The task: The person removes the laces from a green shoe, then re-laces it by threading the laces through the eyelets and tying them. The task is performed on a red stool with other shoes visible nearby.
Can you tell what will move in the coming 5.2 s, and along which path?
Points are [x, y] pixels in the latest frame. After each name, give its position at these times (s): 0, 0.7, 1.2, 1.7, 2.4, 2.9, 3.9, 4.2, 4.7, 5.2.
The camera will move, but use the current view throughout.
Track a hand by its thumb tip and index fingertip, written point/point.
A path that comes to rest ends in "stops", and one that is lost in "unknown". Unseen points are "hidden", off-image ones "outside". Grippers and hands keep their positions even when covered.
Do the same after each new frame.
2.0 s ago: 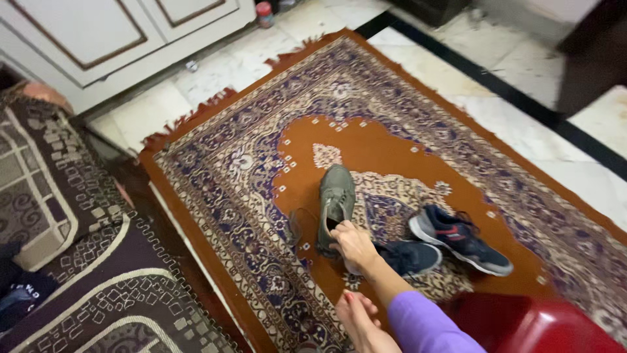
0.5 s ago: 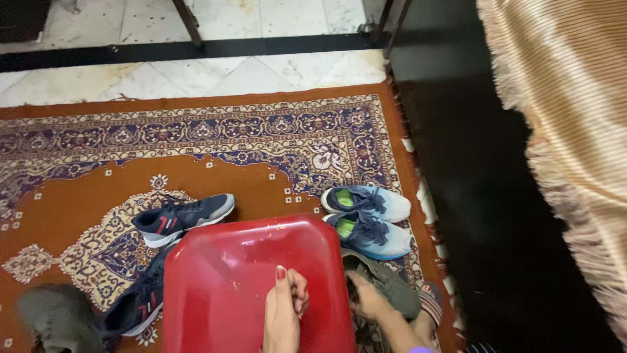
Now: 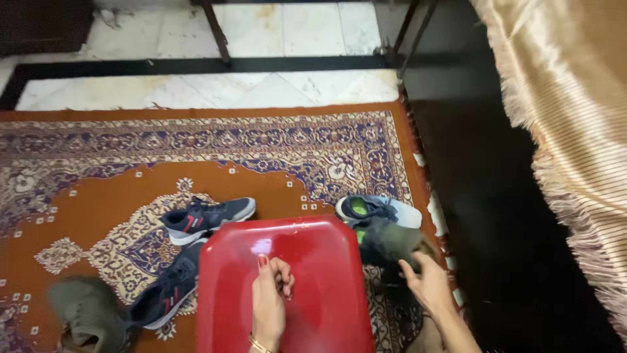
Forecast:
olive green shoe: [396, 245] [294, 291] [275, 302] [276, 302] [273, 304] [277, 298] [274, 297] [277, 299] [278, 302] [271, 286]
olive green shoelace: [357, 275] [288, 290] [270, 297] [275, 292] [274, 298] [251, 299] [269, 283] [269, 286] [272, 292] [262, 283]
left hand: [258, 261]/[283, 284] [272, 304]/[272, 297] [270, 315]/[258, 285] [269, 344]/[266, 301] [269, 285]/[275, 281] [85, 271]/[96, 260] [268, 312]/[270, 299] [264, 309]/[265, 297] [147, 290]/[154, 287] [247, 291]/[231, 277]
right hand: [399, 262]/[411, 256] outside/[314, 351] [306, 304]/[280, 285] [302, 280]/[298, 275] [287, 306]/[277, 287] [279, 314]/[283, 303] [291, 268]/[302, 273] [274, 320]/[283, 318] [371, 198]/[378, 223] [284, 298]/[280, 276]

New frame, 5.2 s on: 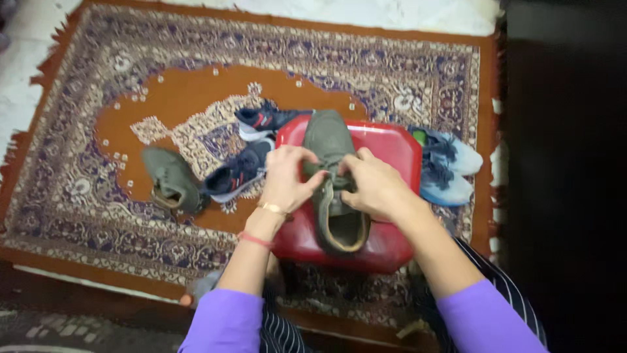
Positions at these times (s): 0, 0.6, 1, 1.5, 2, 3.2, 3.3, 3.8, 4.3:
olive green shoe: [335, 181] [337, 196] [337, 191] [337, 191] [339, 191] [335, 190] [339, 190] [357, 194] [355, 195]
olive green shoelace: [333, 172] [337, 181] [333, 178] [334, 176] [332, 170] [333, 182] [336, 180] [334, 200] [345, 203]
left hand: [318, 176]/[307, 159] [329, 181]/[321, 184] [334, 204]/[322, 181] [326, 195]/[313, 175] [335, 209]/[325, 169] [318, 212]/[309, 190] [312, 204]/[316, 184] [332, 170]/[342, 159] [332, 180]/[334, 165]
right hand: [350, 187]/[350, 169] [348, 197]/[351, 194] [346, 183]/[347, 188] [346, 177]/[349, 183] [337, 188]/[336, 184] [341, 194]/[342, 185] [342, 197]/[345, 192] [343, 193]/[341, 198] [350, 210]/[344, 205]

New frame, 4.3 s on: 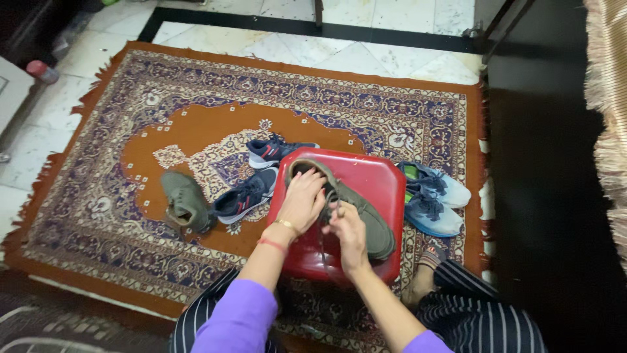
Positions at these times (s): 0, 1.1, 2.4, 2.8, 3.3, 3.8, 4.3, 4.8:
olive green shoe: [343, 208] [342, 203] [365, 227] [355, 222] stops
olive green shoelace: [331, 210] [338, 217] [362, 225] [359, 223] [363, 223] [358, 227] stops
left hand: [321, 192]/[324, 179] [323, 191]/[329, 177] [343, 201]/[345, 190] [343, 203]/[335, 194] [343, 198]/[337, 185] [352, 203]/[347, 193] [356, 200]/[342, 199] [355, 199]/[343, 197]
right hand: [336, 215]/[330, 211] [357, 229]/[349, 235] [396, 197]/[389, 204] [393, 195]/[387, 207] [399, 193]/[392, 209] [366, 213]/[369, 208] [361, 210]/[366, 211] [379, 206]/[375, 218]

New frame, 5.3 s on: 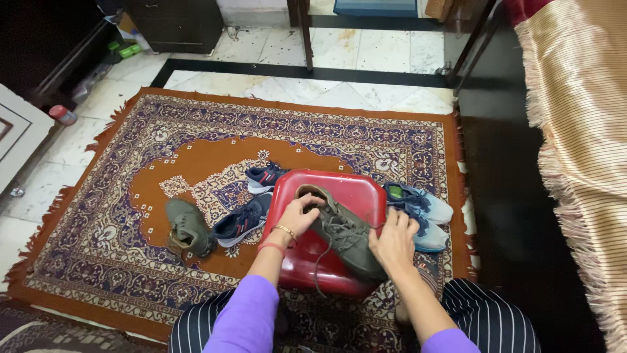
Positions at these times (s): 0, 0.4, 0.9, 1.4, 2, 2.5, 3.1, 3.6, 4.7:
olive green shoelace: [346, 232] [347, 223] [341, 220] [327, 205] [337, 219] [335, 211] [340, 222] stops
left hand: [319, 211]/[322, 204] [313, 223]/[319, 207] [332, 221]/[323, 208] [318, 217]/[317, 208] [327, 233]/[314, 208] [326, 234]/[315, 207] [325, 230]/[316, 206] [327, 233]/[318, 205] [331, 236]/[318, 208]
right hand: [373, 228]/[389, 210] [322, 234]/[331, 226] [371, 162]/[362, 163] [332, 220]/[325, 212] [345, 209]/[342, 214] [328, 233]/[332, 229] [312, 247]/[325, 241] [325, 243]/[333, 252] [343, 236]/[356, 222]

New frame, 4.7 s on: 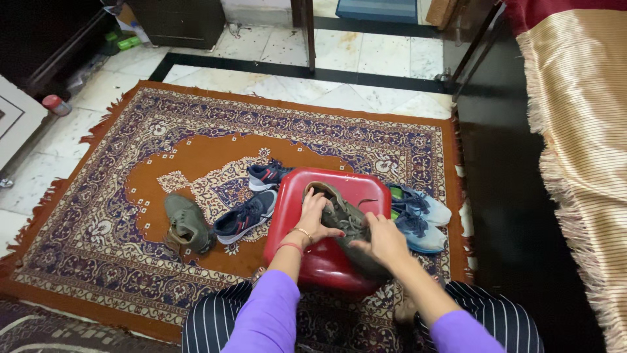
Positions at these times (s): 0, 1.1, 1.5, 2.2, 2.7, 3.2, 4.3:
left hand: [340, 237]/[328, 209] [335, 240]/[327, 208] [331, 233]/[321, 217] [330, 233]/[322, 217] [340, 229]/[331, 218] [320, 208]/[322, 203] [358, 227]/[351, 222]
right hand: [356, 238]/[368, 224] [357, 230]/[354, 223] [350, 235]/[344, 222] [350, 233]/[355, 236] [372, 223]/[370, 213] [375, 181]/[369, 188] [374, 183]/[377, 176]

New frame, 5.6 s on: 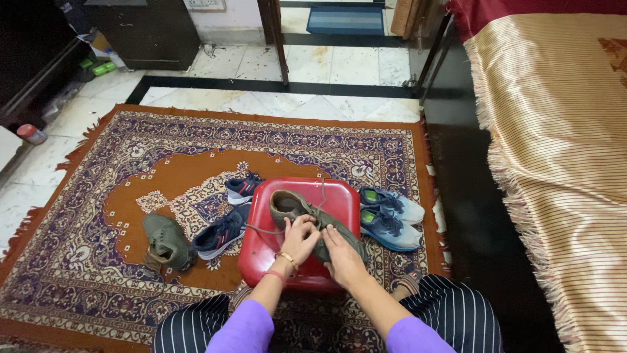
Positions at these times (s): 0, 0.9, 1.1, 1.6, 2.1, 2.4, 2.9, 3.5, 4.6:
olive green shoelace: [315, 218] [310, 218] [307, 218] [309, 221] [310, 236] [315, 230] [313, 230] [312, 224] [305, 225]
left hand: [317, 233]/[314, 235] [321, 233]/[314, 252] [332, 227]/[333, 233] [329, 229]/[329, 256] [334, 337]/[330, 333] [304, 250]/[307, 240] [308, 245]/[293, 209] [307, 239]/[303, 231] [304, 236]/[301, 228]
right hand: [330, 267]/[325, 231] [326, 263]/[320, 232] [328, 263]/[323, 239] [325, 258]/[323, 235] [325, 266]/[322, 230] [318, 253]/[322, 228] [324, 236]/[329, 237] [332, 183]/[342, 164] [313, 235]/[313, 229]

